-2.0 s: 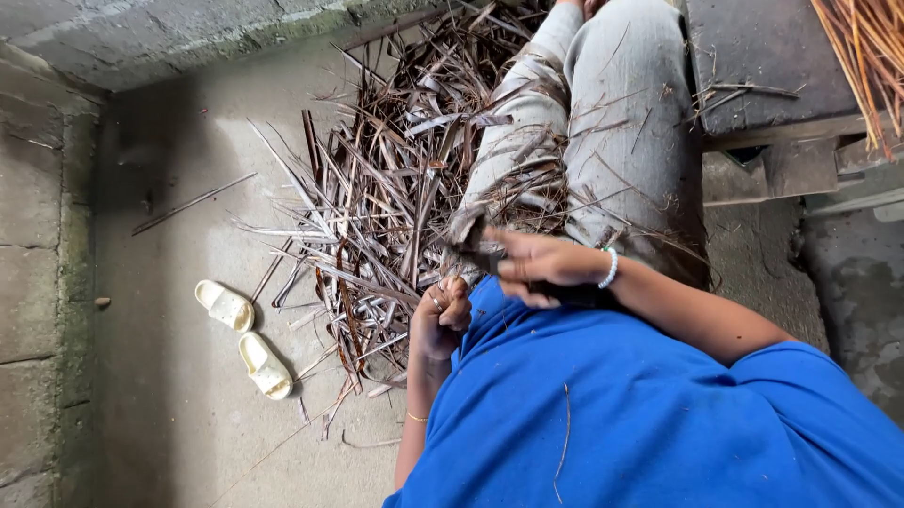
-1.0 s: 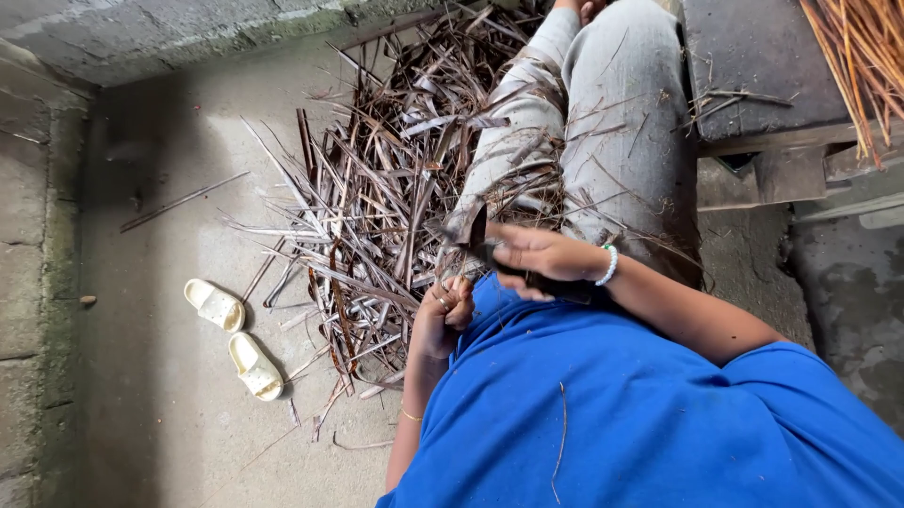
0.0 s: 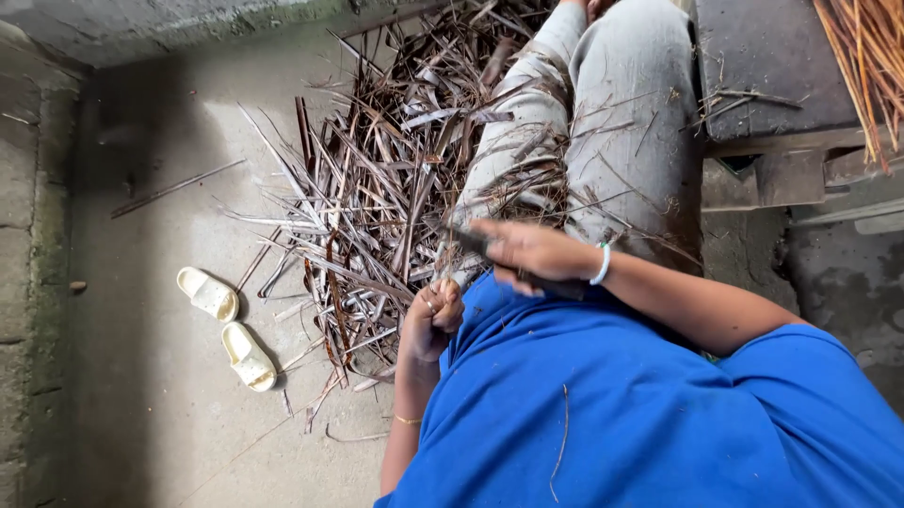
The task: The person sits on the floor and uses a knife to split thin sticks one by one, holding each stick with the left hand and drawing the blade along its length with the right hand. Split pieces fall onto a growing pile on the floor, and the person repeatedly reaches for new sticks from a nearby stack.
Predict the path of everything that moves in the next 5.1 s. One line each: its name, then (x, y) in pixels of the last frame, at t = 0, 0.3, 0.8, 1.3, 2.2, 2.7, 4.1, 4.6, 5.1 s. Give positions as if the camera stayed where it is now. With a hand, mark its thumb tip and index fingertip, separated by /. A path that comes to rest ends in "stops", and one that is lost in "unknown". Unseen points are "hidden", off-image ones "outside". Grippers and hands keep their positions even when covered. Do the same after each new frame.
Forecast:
dark-bladed knife: (501, 257) (516, 246) (516, 253) (513, 261) (574, 219) (622, 174) outside (862, 80) (570, 213)
thin palm midrib stick: (446, 260) (457, 252) (464, 267) (465, 260) (498, 231) (635, 150) hidden hidden hidden
long dried palm leaflet with midrib: hidden hidden hidden hidden hidden hidden outside outside (463, 45)
left hand: (450, 289)/(451, 296) (459, 266)/(474, 274) (467, 283)/(480, 303) (463, 277)/(470, 285) (462, 272)/(473, 280) (448, 257)/(448, 247) (469, 261)/(482, 251) (480, 266)/(493, 256) (486, 229)/(490, 191)
right hand: (494, 252)/(467, 227) (514, 250)/(489, 193) (514, 257)/(483, 217) (512, 271)/(476, 219) (565, 212)/(553, 212) (660, 152)/(626, 161) outside outside (530, 213)/(543, 215)

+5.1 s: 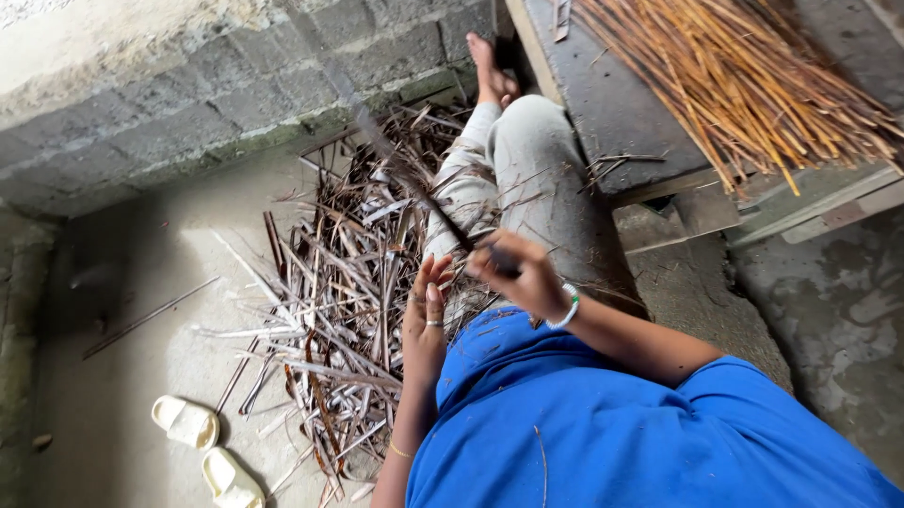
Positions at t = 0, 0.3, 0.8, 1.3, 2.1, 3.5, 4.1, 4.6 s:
dark-bladed knife: (501, 262) (467, 326) (460, 302) (462, 334) (462, 330) (451, 335) (454, 293) (469, 271)
long dried palm leaflet with midrib: (384, 148) (286, 246) (326, 180) (366, 199) (416, 200) (442, 194) (455, 206) (458, 231)
left hand: (434, 290)/(433, 258) (419, 299)/(419, 287) (414, 308)/(426, 298) (426, 327)/(433, 314) (424, 325)/(422, 336) (423, 342)/(421, 334) (407, 380)/(417, 370) (373, 432)/(381, 424)
right hand: (469, 269)/(480, 269) (445, 337)/(443, 329) (452, 312)/(437, 277) (451, 326)/(423, 301) (454, 322)/(423, 305) (440, 329)/(418, 310) (448, 293)/(429, 271) (459, 263)/(442, 244)

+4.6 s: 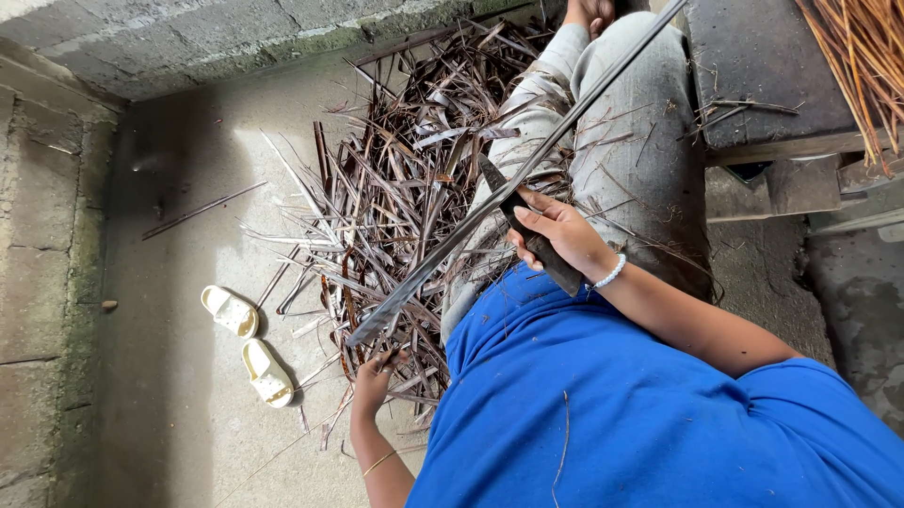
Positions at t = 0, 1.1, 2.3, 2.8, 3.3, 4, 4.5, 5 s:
dark-bladed knife: (527, 224) (502, 253) (522, 242) (531, 224) (508, 249) (547, 199) (551, 204) (541, 216)
long dried palm leaflet with midrib: (520, 178) (544, 145) (481, 234) (338, 327) (426, 271) (515, 184) (446, 270) (391, 273)
left hand: (399, 363)/(407, 357) (479, 250)/(468, 234) (385, 341)/(392, 329) (347, 350)/(333, 343) (406, 275)/(408, 265) (405, 322)/(400, 322) (338, 356)/(340, 374) (357, 281)/(367, 273)
right hand: (518, 214)/(503, 190) (497, 251)/(480, 231) (516, 235)/(501, 225) (528, 216)/(514, 195) (500, 252)/(480, 216) (543, 194)/(537, 159) (544, 192)/(533, 167) (537, 203)/(524, 177)

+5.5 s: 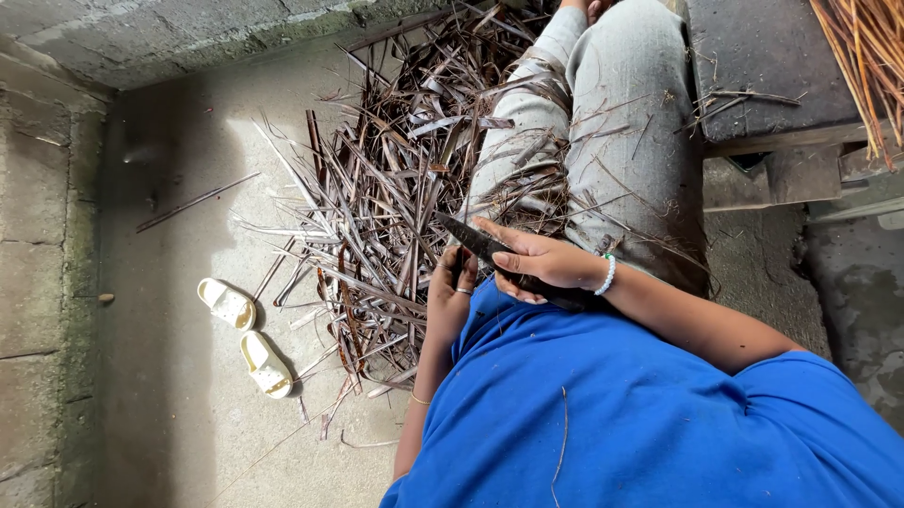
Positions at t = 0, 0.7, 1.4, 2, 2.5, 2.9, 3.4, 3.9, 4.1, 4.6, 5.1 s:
dark-bladed knife: (506, 260) (511, 275) (506, 279) (509, 262) (514, 261) (561, 194) (508, 290) (542, 219) (534, 256) (568, 197) (522, 263)
long dried palm leaflet with midrib: (466, 205) (483, 172) (543, 127) (518, 135) (520, 142) (537, 146) (485, 168) (515, 164) (510, 160) (542, 144) (508, 178)
left hand: (482, 256)/(480, 259) (446, 257)/(464, 274) (459, 270)/(467, 270) (450, 281)/(464, 283) (448, 288)/(463, 291) (427, 310)/(437, 319) (454, 282)/(457, 298) (443, 304)/(441, 322) (448, 303)/(444, 321) (425, 319)/(421, 338) (429, 306)/(437, 324)
right hand: (498, 256)/(473, 223) (504, 269)/(466, 244) (497, 277)/(463, 247) (505, 264)/(472, 226) (510, 255)/(477, 220) (562, 193)/(535, 143) (504, 292)/(464, 264) (544, 218)/(513, 173) (525, 251)/(489, 213) (573, 194)/(540, 144) (518, 260)/(483, 222)

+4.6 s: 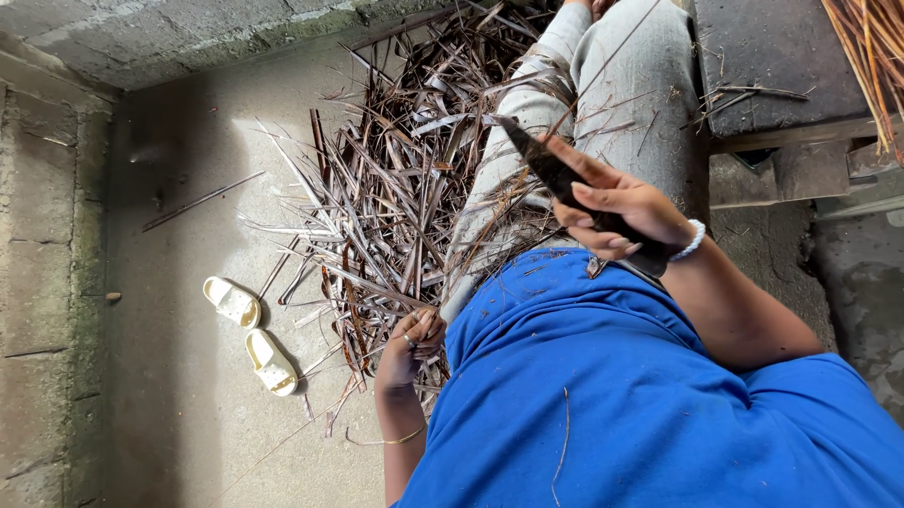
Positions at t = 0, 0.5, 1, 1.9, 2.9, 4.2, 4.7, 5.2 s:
dark-bladed knife: (573, 192) (526, 259) (626, 149) (617, 172) (528, 262) (700, 92) (499, 283) (532, 218)
long dried palm leaflet with midrib: (547, 140) (512, 174) (561, 142) (561, 139) (521, 147) (548, 205) (458, 246) (479, 221)
left hand: (429, 316)/(425, 335) (434, 303)/(441, 321) (407, 330)/(419, 328) (408, 334)/(403, 355) (480, 254)/(489, 252) (409, 315)/(419, 311) (453, 275)/(458, 289) (461, 280)/(472, 284)
right hand: (578, 189)/(545, 139) (523, 256)/(487, 218) (631, 152)/(610, 83) (623, 165)/(594, 106) (528, 253)/(491, 226) (703, 72)/(706, 7) (494, 282)/(453, 253) (530, 211)/(501, 169)

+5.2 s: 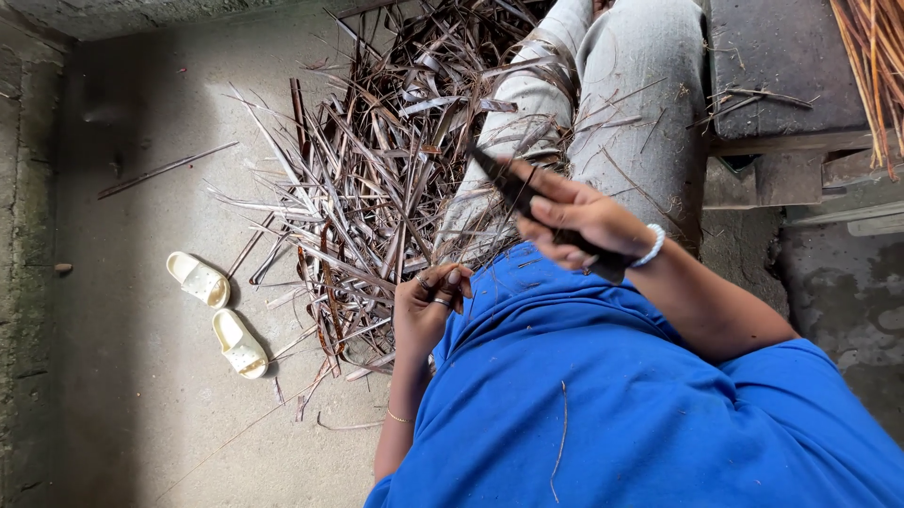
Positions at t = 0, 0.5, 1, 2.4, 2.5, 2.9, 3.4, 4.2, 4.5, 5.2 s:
dark-bladed knife: (540, 212) (519, 252) (645, 110) (531, 231) (508, 240) (513, 221) (497, 236) (529, 211) (513, 239) (505, 250)
long dried palm leaflet with midrib: (483, 212) (472, 223) (515, 194) (383, 247) (383, 247) (448, 205) (460, 217) (475, 198) (468, 217) (461, 244)
left hand: (459, 272)/(471, 276) (456, 273)/(469, 279) (431, 300)/(446, 304) (273, 303)/(271, 294) (289, 303)/(291, 296) (334, 300)/(339, 299) (444, 288)/(440, 264) (426, 287)/(441, 295) (445, 273)/(457, 266) (459, 257)/(469, 276)
right hand: (538, 205)/(511, 159) (517, 248)/(480, 211) (649, 107)/(629, 23) (531, 227)/(489, 190) (507, 236)/(463, 208) (509, 211)/(482, 192) (489, 228)/(472, 213) (531, 207)/(503, 156) (509, 236)/(472, 192) (505, 246)/(473, 221)

